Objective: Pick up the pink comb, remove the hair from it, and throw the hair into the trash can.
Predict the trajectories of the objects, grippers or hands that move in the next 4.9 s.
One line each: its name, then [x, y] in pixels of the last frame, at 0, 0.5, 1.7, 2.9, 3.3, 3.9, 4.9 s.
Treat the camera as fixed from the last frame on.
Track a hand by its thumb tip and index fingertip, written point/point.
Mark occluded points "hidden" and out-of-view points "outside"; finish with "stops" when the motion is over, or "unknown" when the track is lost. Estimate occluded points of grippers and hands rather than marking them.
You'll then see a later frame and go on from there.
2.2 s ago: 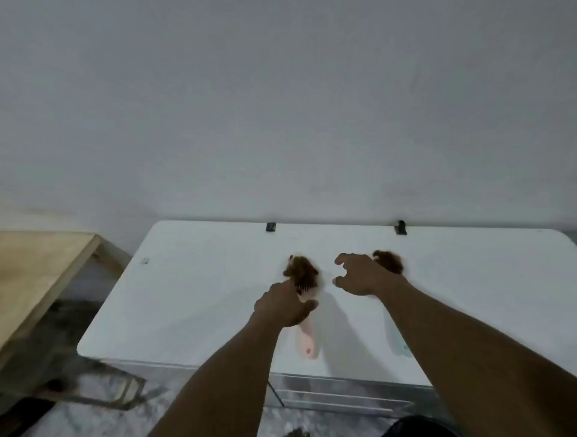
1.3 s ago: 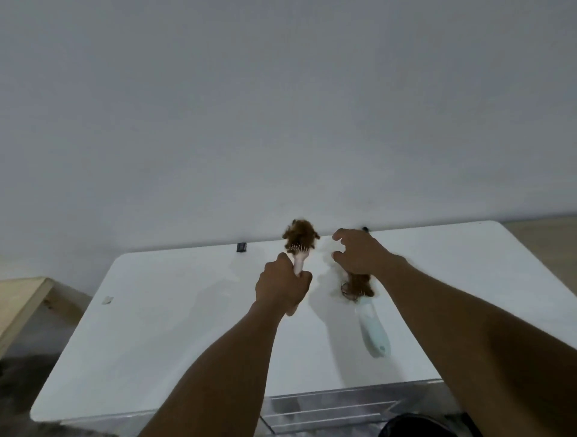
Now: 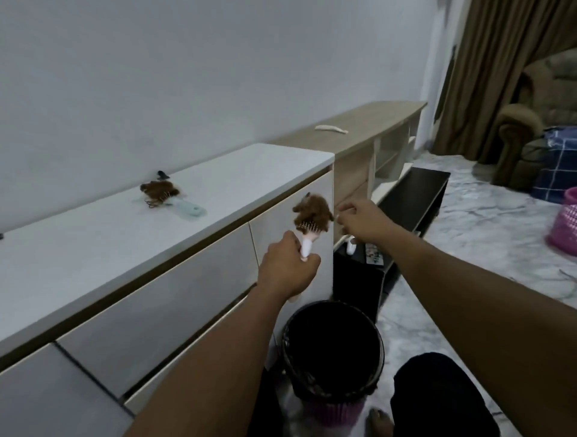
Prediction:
pink comb: [307, 246] [315, 321] [325, 336] [322, 338] [319, 339] [324, 337] [323, 336]
clump of brown hair: [312, 212] [321, 297] [331, 314] [334, 318] [332, 318] [335, 314] [340, 321]
left hand: [314, 253]/[300, 253] [318, 330]/[309, 329] [330, 339]/[328, 337] [327, 341]/[323, 340] [324, 342]/[320, 341] [329, 339]/[324, 338] [328, 338]/[323, 337]
right hand: [339, 216]/[338, 210] [336, 302]/[336, 300] [329, 315]/[337, 310] [344, 316]/[346, 318] [339, 316]/[339, 315] [336, 316]/[339, 315] [346, 312]/[346, 317]

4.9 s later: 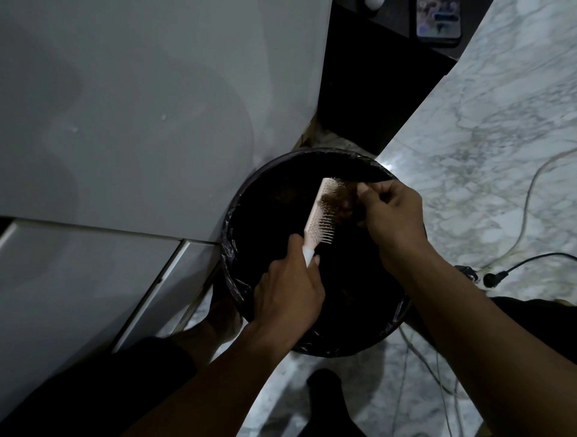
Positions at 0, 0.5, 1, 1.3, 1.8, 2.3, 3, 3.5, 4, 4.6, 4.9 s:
pink comb: [308, 251] [318, 256] [308, 250] [306, 245] [310, 249] [303, 245] [304, 242] [307, 238] [289, 230] [295, 235] [293, 231]
clump of brown hair: [342, 202] [350, 202] [341, 202] [348, 204] [338, 205] [332, 198] [338, 189] [352, 194] [330, 186] hidden hidden
left hand: [319, 253]/[307, 249] [327, 257]/[315, 248] [320, 251]/[308, 248] [320, 246]/[309, 247] [322, 250]/[312, 249] [315, 247]/[305, 243] [313, 246]/[302, 242] [317, 241]/[306, 240] [297, 232]/[283, 228] [306, 236]/[295, 233] [306, 234]/[294, 235]
right hand: [360, 185]/[358, 195] [341, 189]/[345, 192] [318, 210]/[327, 196] [355, 185]/[348, 198] [321, 206]/[327, 204] [309, 212]/[318, 192] [318, 199]/[330, 175] [341, 198]/[340, 194] [322, 240]/[336, 222] [350, 181]/[346, 188] [334, 223]/[336, 196]

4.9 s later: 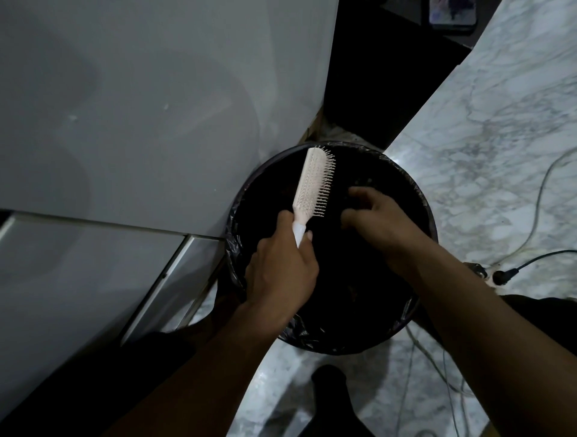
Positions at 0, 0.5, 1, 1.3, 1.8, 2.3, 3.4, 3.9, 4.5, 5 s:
pink comb: [299, 226] [314, 233] [308, 233] [312, 232] [310, 237] [315, 241] [291, 240] [297, 237] [319, 245] [314, 245]
left hand: [312, 229]/[300, 231] [326, 235]/[315, 230] [320, 236]/[310, 229] [325, 235]/[314, 236] [323, 239]/[313, 241] [324, 243]/[312, 240] [302, 241]/[291, 242] [309, 240]/[295, 240] [332, 249]/[320, 247] [328, 248]/[318, 250]
right hand: [341, 219]/[343, 191] [345, 173]/[348, 213] [319, 196]/[324, 187] [356, 176]/[349, 194] [338, 179]/[344, 180] [359, 185]/[350, 201] [337, 203]/[339, 215] [334, 213]/[334, 199] [338, 196]/[341, 207] [315, 206]/[325, 189]

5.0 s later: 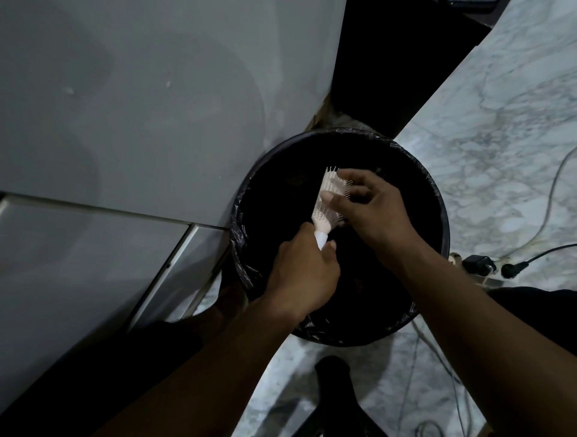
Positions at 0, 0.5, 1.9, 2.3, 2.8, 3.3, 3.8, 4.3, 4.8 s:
pink comb: [321, 235] [328, 235] [309, 237] [314, 237] [314, 234] [305, 235] [315, 234] [306, 233] [301, 234]
left hand: [335, 238]/[325, 240] [340, 241]/[327, 242] [323, 241]/[313, 242] [324, 240]/[316, 241] [326, 238]/[315, 240] [320, 238]/[309, 243] [327, 234]/[319, 235] [319, 233]/[310, 237] [313, 234]/[303, 239]
right hand: [322, 195]/[333, 178] [361, 174]/[360, 193] [347, 181]/[353, 206] [317, 201]/[324, 201] [354, 181]/[349, 199] [355, 180]/[360, 214] [328, 194]/[333, 208] [365, 182]/[359, 203] [333, 211]/[347, 196]

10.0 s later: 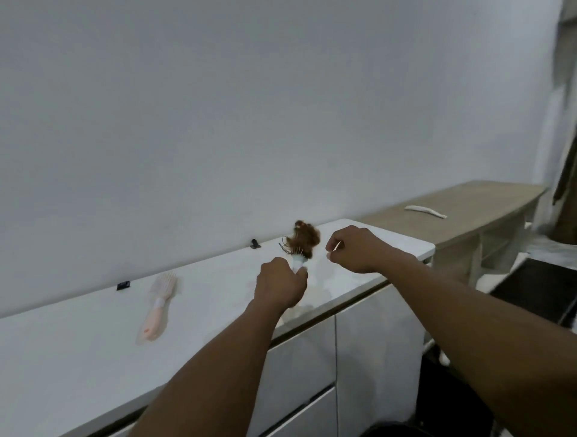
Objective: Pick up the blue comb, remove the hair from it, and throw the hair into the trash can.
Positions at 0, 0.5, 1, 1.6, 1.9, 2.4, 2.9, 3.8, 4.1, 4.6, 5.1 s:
light blue comb: [297, 264] [412, 359] outside outside outside outside outside outside outside outside outside
clump of brown hair with dark curly strands: [302, 239] [420, 329] outside outside outside outside outside outside outside outside outside
left hand: [303, 265]/[289, 278] [420, 365]/[405, 383] outside outside outside outside outside outside outside outside outside
right hand: [328, 253]/[327, 252] [441, 344]/[440, 332] outside outside outside outside outside outside outside outside outside

